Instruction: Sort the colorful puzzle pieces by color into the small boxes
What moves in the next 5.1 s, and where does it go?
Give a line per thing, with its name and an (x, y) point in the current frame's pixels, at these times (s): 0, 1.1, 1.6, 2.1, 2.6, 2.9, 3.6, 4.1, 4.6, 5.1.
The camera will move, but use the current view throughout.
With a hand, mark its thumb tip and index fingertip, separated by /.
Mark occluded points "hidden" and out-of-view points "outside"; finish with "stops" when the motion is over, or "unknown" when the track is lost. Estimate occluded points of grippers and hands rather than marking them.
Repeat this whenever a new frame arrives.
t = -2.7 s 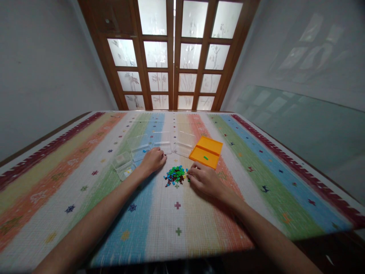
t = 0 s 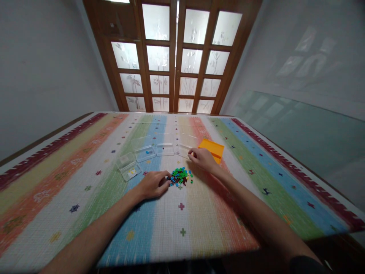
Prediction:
blue puzzle piece: hidden hidden hidden hidden hidden hidden hidden (171, 177) (147, 151) (150, 150)
left hand: (168, 183)/(170, 182) (166, 181)/(167, 182) (144, 152)/(145, 153) (142, 152)/(144, 154) (136, 172)/(136, 174) (135, 168)/(135, 169) (165, 177)/(165, 178) (170, 177)/(170, 181) (148, 151)/(149, 151) (149, 151)/(151, 150)
right hand: (190, 156)/(189, 156) (194, 173)/(191, 175) (193, 171)/(190, 174) (193, 172)/(190, 175) stops

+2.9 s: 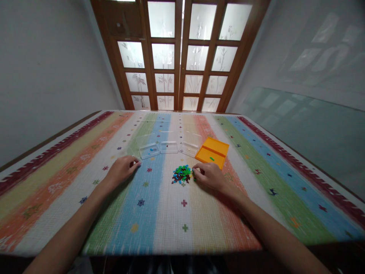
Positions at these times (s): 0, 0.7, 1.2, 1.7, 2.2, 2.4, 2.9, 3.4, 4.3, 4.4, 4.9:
blue puzzle piece: hidden hidden (174, 174) (151, 148) (154, 147) hidden hidden hidden hidden hidden hidden
blue puzzle piece: hidden hidden hidden hidden hidden hidden (174, 172) (160, 152) (155, 152) (155, 152) hidden
left hand: (140, 165)/(140, 165) (169, 174)/(168, 175) (173, 175)/(174, 178) (152, 148)/(153, 149) (153, 148)/(155, 148) (160, 156)/(161, 156) (173, 173)/(175, 176) (160, 154)/(161, 156) (158, 155)/(159, 155) (164, 162)/(165, 162) (174, 178)/(175, 179)

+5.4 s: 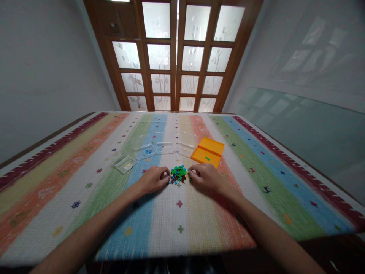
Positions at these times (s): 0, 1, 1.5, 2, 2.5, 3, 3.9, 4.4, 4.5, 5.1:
blue puzzle piece: (170, 175) (148, 151) hidden hidden hidden hidden hidden hidden hidden hidden
yellow puzzle piece: hidden hidden hidden hidden (185, 176) (173, 168) (127, 165) (127, 165) (127, 165) hidden
bright yellow puzzle piece: hidden hidden hidden hidden hidden hidden (184, 176) (179, 180) (179, 182) (124, 160)
left hand: (169, 178)/(170, 179) (156, 164)/(157, 163) (175, 183)/(180, 177) (180, 184)/(183, 182) (183, 181)/(185, 180) (172, 170)/(174, 170) (128, 163)/(131, 164) (177, 184)/(177, 183) (177, 185)/(178, 185) (126, 161)/(128, 161)
right hand: (191, 173)/(189, 176) (194, 172)/(192, 176) (192, 178)/(189, 180) (191, 179)/(191, 182) (189, 177)/(188, 180) (186, 174)/(186, 180) (187, 177)/(186, 179) (179, 183)/(181, 187) (179, 183)/(181, 187) (189, 177)/(187, 178)

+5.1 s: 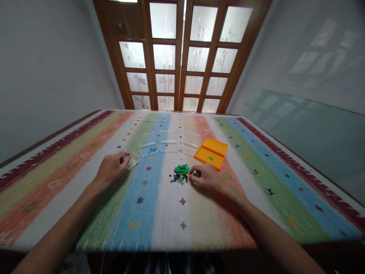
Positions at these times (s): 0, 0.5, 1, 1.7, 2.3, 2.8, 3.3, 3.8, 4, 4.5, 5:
pale yellow puzzle piece: hidden hidden (190, 171) (191, 152) (189, 151) (188, 150) (188, 150) hidden hidden hidden hidden
pale yellow puzzle piece: hidden hidden hidden hidden hidden hidden (191, 169) (193, 151) (192, 148) (193, 148) (190, 151)
left hand: (131, 157)/(132, 158) (131, 157)/(132, 158) (169, 170)/(172, 168) (173, 176)/(176, 176) (174, 177)/(177, 176) (173, 176)/(174, 177) stops
right hand: (192, 175)/(190, 176) (189, 176)/(190, 179) (190, 173)/(191, 177) (193, 154)/(190, 154) (194, 154)/(190, 154) (192, 172)/(190, 169) (192, 171)/(192, 172) (193, 154)/(193, 155) (195, 149)/(193, 150) (195, 149)/(192, 150) (196, 154)/(192, 154)

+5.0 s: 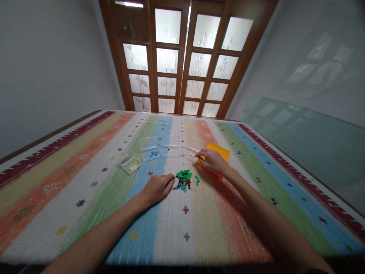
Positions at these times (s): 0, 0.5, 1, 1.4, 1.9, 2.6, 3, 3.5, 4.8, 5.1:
dark red puzzle piece: hidden hidden (189, 180) (175, 154) stops
dark red puzzle piece: hidden hidden hidden (177, 183) (172, 172) (165, 149) (169, 149) (171, 154) stops
left hand: (173, 181)/(175, 181) (177, 189)/(177, 189) (175, 189)/(177, 189) (175, 188)/(176, 189) (171, 173)/(170, 175) (163, 151)/(164, 152) (168, 150)/(169, 151) (169, 178)/(171, 177) (167, 146)/(165, 149) (168, 165)/(168, 164)
right hand: (199, 159)/(194, 159) (190, 187)/(185, 186) (194, 180)/(188, 181) (180, 156)/(175, 156) (184, 157)/(178, 157) (200, 176)/(195, 177) (200, 176)/(196, 178) (199, 177)/(195, 180) (197, 181)/(194, 184) (197, 180)/(195, 184)

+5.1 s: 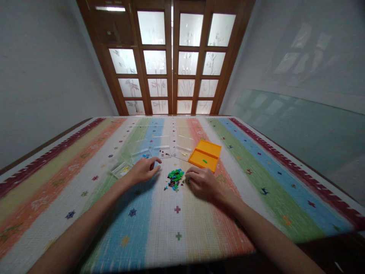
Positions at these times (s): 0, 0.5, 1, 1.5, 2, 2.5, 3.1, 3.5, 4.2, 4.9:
dark red puzzle piece: (166, 188) (167, 187) (162, 154) (159, 150) (162, 153) stops
green puzzle piece: hidden hidden hidden hidden (190, 182) (189, 181) (210, 158) (206, 161) hidden hidden
green puzzle piece: hidden hidden hidden hidden hidden hidden hidden hidden (193, 175) (205, 161)
left hand: (159, 167)/(160, 166) (164, 190)/(165, 191) (160, 157)/(160, 157) (157, 151)/(160, 149) (167, 181)/(168, 179) (169, 189)/(167, 189) stops
right hand: (189, 179)/(187, 183) (187, 180)/(185, 183) (187, 180)/(185, 185) (189, 178)/(187, 183) (195, 182)/(190, 182) (190, 185)/(188, 187) (210, 160)/(209, 160) (207, 162)/(206, 162) (196, 174)/(196, 175) (207, 163)/(205, 162)

